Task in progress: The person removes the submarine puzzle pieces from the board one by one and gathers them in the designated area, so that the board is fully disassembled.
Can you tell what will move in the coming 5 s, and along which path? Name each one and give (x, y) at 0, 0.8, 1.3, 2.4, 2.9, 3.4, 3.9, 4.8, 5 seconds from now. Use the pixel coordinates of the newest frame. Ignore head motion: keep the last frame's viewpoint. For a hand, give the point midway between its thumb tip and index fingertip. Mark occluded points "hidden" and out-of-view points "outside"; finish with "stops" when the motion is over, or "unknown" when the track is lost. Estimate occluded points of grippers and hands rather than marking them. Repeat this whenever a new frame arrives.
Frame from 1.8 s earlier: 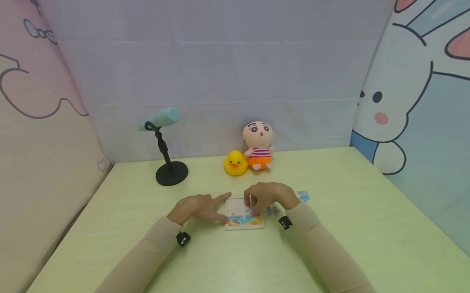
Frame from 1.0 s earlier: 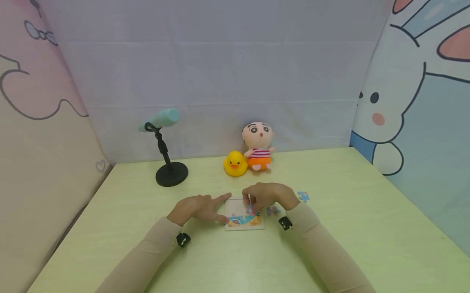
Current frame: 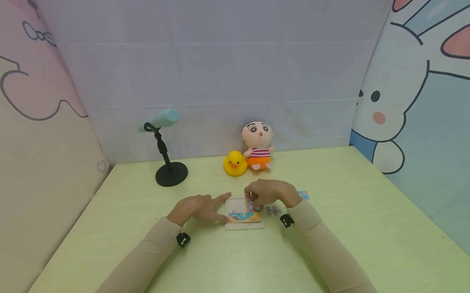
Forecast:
pink and blue puzzle piece: (253, 208) (253, 207) (261, 203) (302, 205) (305, 207) stops
right hand: (252, 206) (252, 207) (261, 202) (300, 201) (307, 202) (293, 196) (276, 192) (250, 209) (245, 211)

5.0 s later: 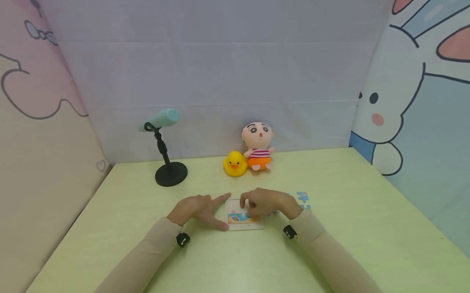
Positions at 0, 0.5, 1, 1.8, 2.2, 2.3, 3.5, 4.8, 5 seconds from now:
orange and blue corner puzzle piece: (234, 218) (234, 218) (234, 220) (234, 218) (241, 215) (242, 214) (273, 223) stops
right hand: (245, 212) (238, 219) (237, 222) (237, 217) (245, 213) (247, 212) (278, 218) (257, 208) (255, 211)

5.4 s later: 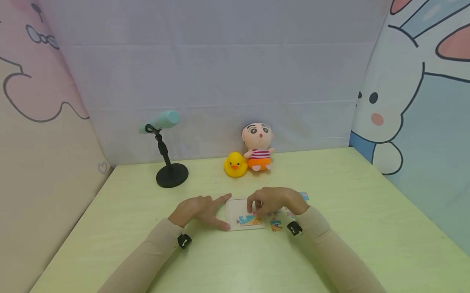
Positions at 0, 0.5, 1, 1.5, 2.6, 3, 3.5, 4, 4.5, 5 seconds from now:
light blue edge puzzle piece: (245, 220) (245, 220) (245, 220) (244, 219) (255, 216) (277, 219) (294, 226) stops
right hand: (252, 215) (251, 219) (251, 220) (251, 219) (258, 214) (278, 216) (294, 221) (294, 216) (276, 214) (259, 216)

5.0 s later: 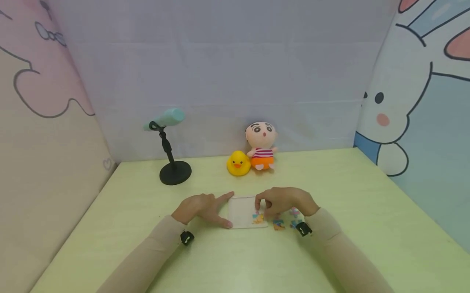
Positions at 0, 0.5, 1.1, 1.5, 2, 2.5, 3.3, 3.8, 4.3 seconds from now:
yellow and orange corner puzzle piece: (258, 218) (257, 218) (257, 217) (261, 212) (277, 210) (291, 217) (297, 219) (299, 220) (305, 221)
right hand: (261, 215) (259, 218) (258, 215) (259, 212) (275, 207) (290, 212) (295, 215) (297, 216) (302, 216)

